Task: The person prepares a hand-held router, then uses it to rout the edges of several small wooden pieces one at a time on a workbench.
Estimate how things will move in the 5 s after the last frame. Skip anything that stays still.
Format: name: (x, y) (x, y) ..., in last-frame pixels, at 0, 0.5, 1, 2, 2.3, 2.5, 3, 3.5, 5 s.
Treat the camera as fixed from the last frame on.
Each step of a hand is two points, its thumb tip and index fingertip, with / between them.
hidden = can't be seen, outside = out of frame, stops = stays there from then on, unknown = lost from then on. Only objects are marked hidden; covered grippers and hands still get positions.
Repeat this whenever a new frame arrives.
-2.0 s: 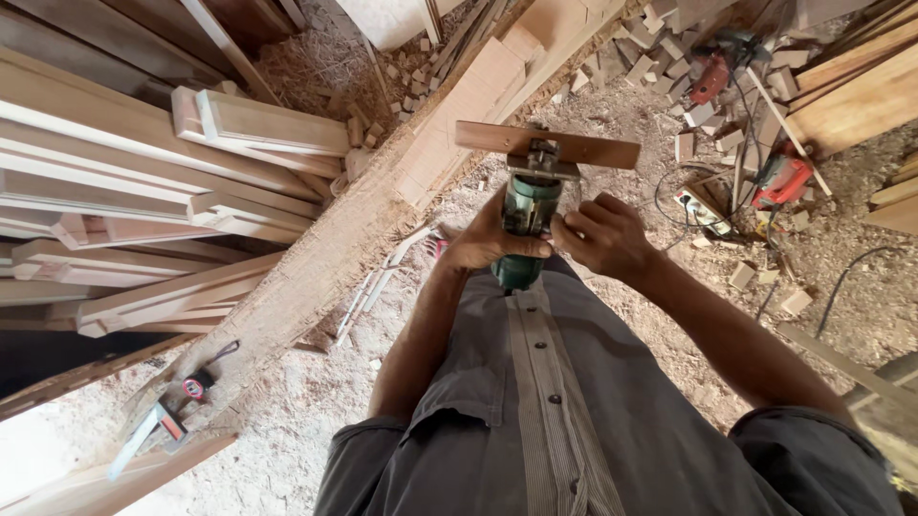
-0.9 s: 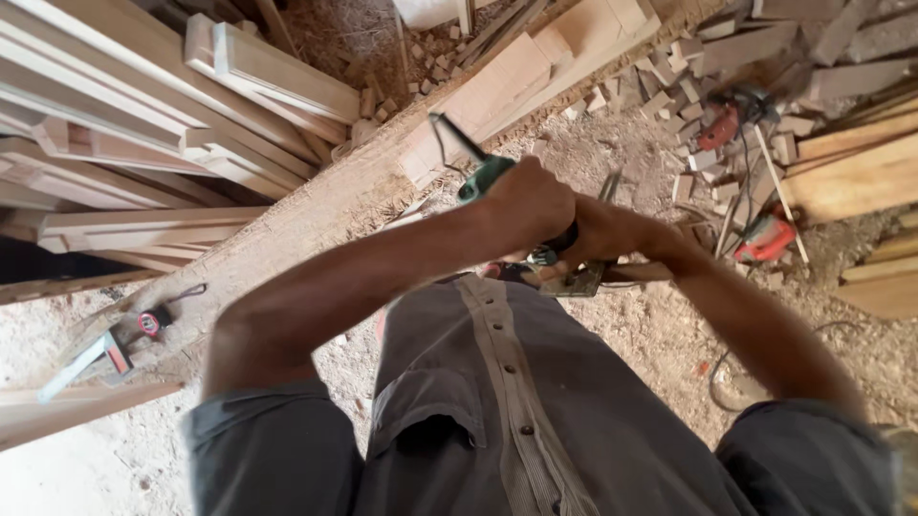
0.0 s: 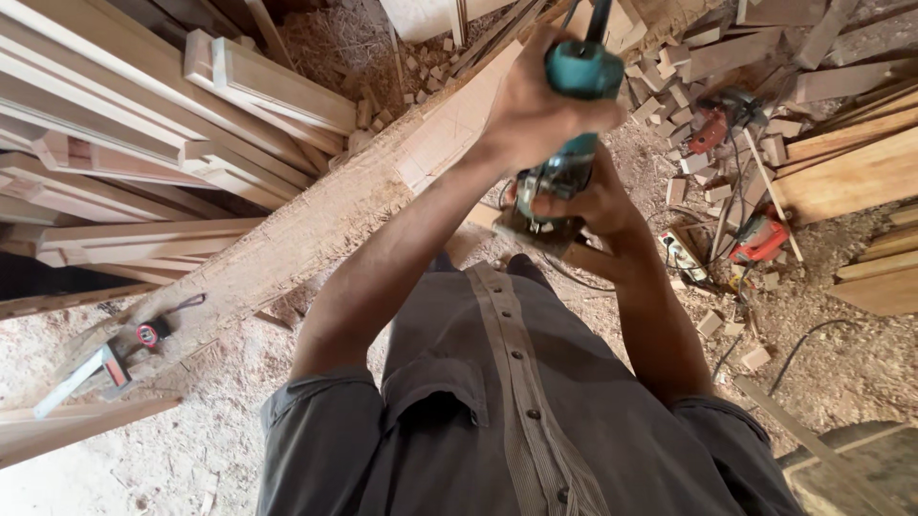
teal hand-held router with wooden edge guide: (565, 152) (579, 132) (577, 129) (571, 125) (573, 120) (630, 101) (675, 52) (573, 42) (566, 39)
short wooden board with tenon ends: (456, 122) (456, 122) (456, 122) (456, 122) (456, 122) (456, 122) (470, 90) (491, 103) (489, 105)
left hand: (610, 116)/(583, 48) (626, 101)/(603, 21) (622, 90)/(599, 19) (620, 105)/(623, 22) (619, 92)/(610, 14) (482, 107)/(464, 53) (451, 154)/(446, 133) (492, 162)/(483, 129) (502, 174)/(489, 142)
right hand: (536, 203)/(524, 147) (540, 187)/(530, 137) (530, 177)/(538, 118) (518, 192)/(519, 125) (518, 173)/(526, 111) (558, 136)/(596, 93) (602, 72)/(687, 31) (535, 56)/(582, 22) (525, 68)/(572, 26)

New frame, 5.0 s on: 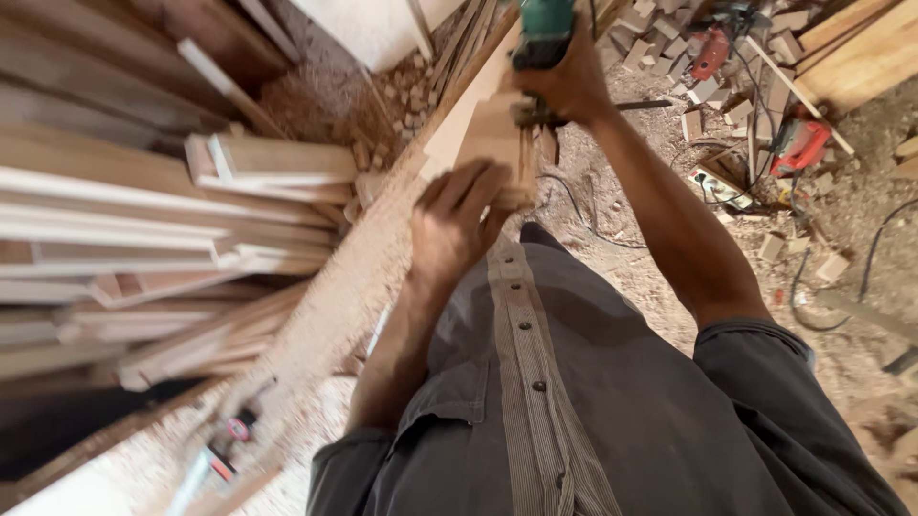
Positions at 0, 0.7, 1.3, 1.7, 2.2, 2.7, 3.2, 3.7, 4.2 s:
teal hand-held router with wooden edge guide: (542, 37) (556, 25) outside outside outside outside (584, 18) (525, 22) (514, 47)
short wooden board with tenon ends: (496, 149) (562, 169) (536, 179) (536, 179) (536, 179) (536, 179) (536, 165) (514, 149) (515, 151)
left hand: (525, 201)/(502, 175) (503, 277)/(530, 240) outside outside outside outside (562, 250)/(559, 219) (492, 182)/(502, 185) (490, 189)/(499, 188)
right hand: (510, 81)/(544, 21) (524, 87)/(562, 22) (526, 59)/outside (526, 64)/outside (528, 69)/outside (545, 56)/outside (554, 81)/(578, 15) (505, 91)/(527, 28) (497, 104)/(517, 41)

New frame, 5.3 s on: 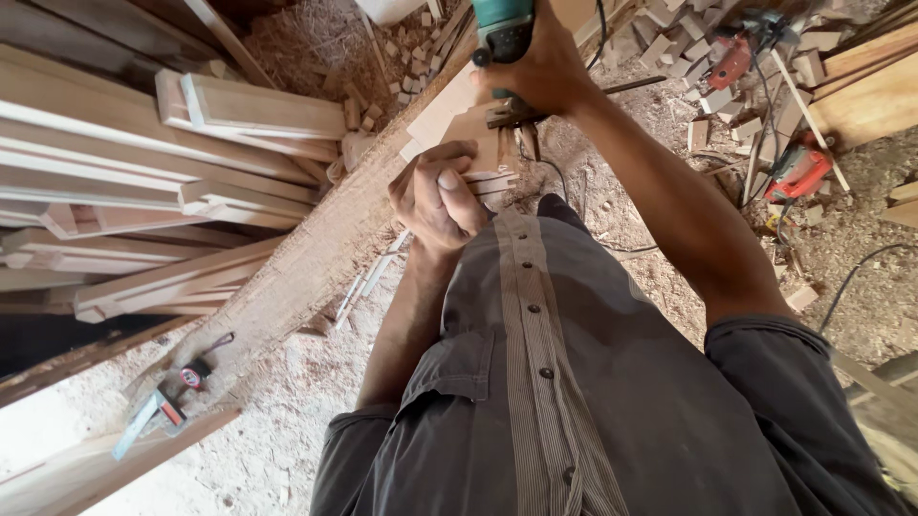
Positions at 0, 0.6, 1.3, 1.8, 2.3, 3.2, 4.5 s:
teal hand-held router with wooden edge guide: (505, 29) (496, 23) (583, 26) (538, 24) (530, 36) (530, 36) (535, 10)
short wooden board with tenon ends: (480, 146) (503, 155) (499, 208) (486, 210) (486, 210) (486, 210) (481, 154)
left hand: (444, 168)/(460, 168) (488, 191)/(488, 185) (482, 276)/(466, 260) (591, 16)/outside (563, 57)/outside (571, 55)/outside (479, 194)/(466, 156)
right hand: (479, 82)/(498, 18) (481, 92)/(500, 19) (538, 107)/(551, 25) (502, 128)/(505, 54) (496, 133)/(508, 37) (502, 134)/(507, 42) (505, 72)/(541, 4)

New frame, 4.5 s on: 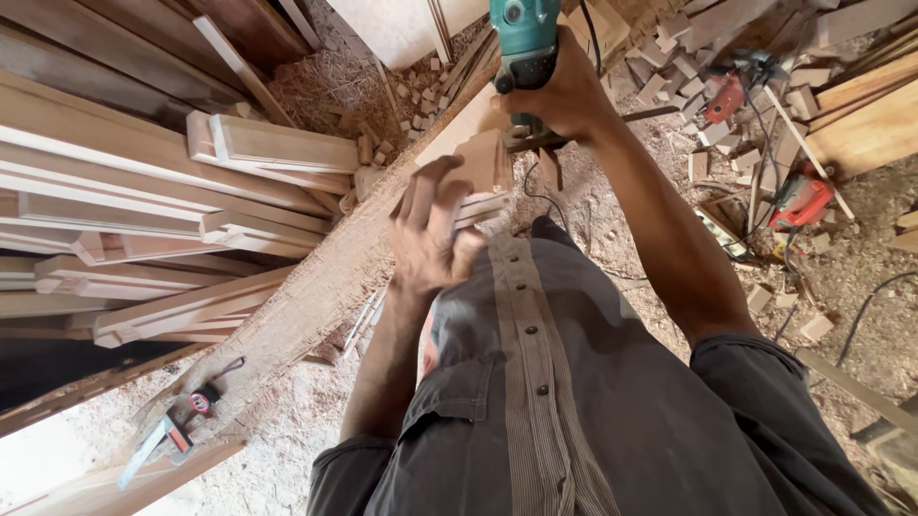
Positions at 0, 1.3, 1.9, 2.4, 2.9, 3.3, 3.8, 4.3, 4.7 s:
teal hand-held router with wooden edge guide: (526, 50) (510, 75) (514, 84) (517, 73) (537, 55) (523, 65) (539, 60) stops
short wooden board with tenon ends: (476, 175) (485, 184) (477, 185) (484, 183) (487, 226) stops
left hand: (475, 212)/(463, 178) (455, 207)/(473, 195) (454, 208)/(479, 194) (464, 205)/(487, 191) (491, 293)/(506, 279) (469, 168)/(449, 105) (567, 56)/outside (562, 56)/outside (558, 75)/outside
right hand: (501, 104)/(533, 45) (482, 116)/(506, 56) (491, 116)/(510, 63) (492, 114)/(517, 58) (506, 118)/(517, 68) (499, 145)/(511, 66) (511, 152)/(534, 62) (505, 155)/(535, 61) (506, 145)/(528, 65)

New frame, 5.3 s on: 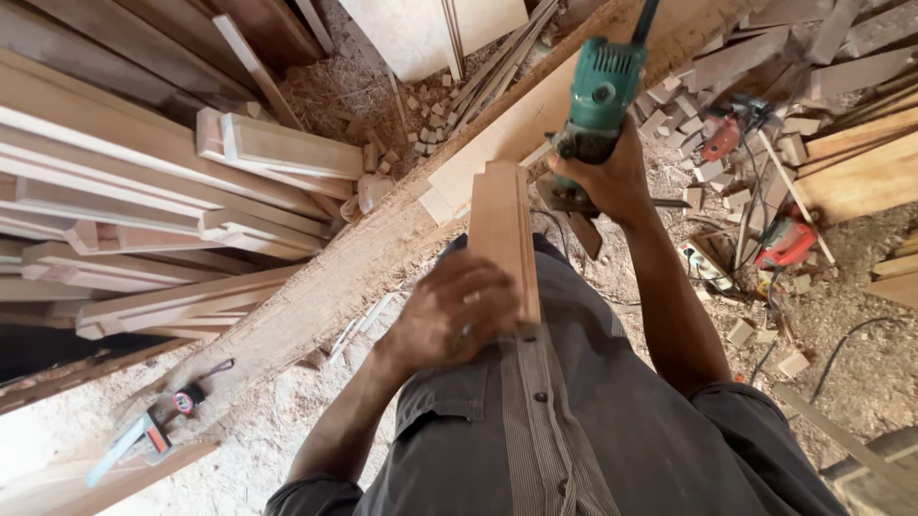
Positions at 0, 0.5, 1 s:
teal hand-held router with wooden edge guide: (594, 112) (535, 94) (538, 101)
short wooden board with tenon ends: (503, 247) (500, 205) (501, 210)
left hand: (506, 316)/(516, 302) (473, 231)/(485, 228) (476, 239)/(485, 238)
right hand: (554, 158)/(591, 111) (508, 138)/(544, 91) (508, 151)/(549, 98)

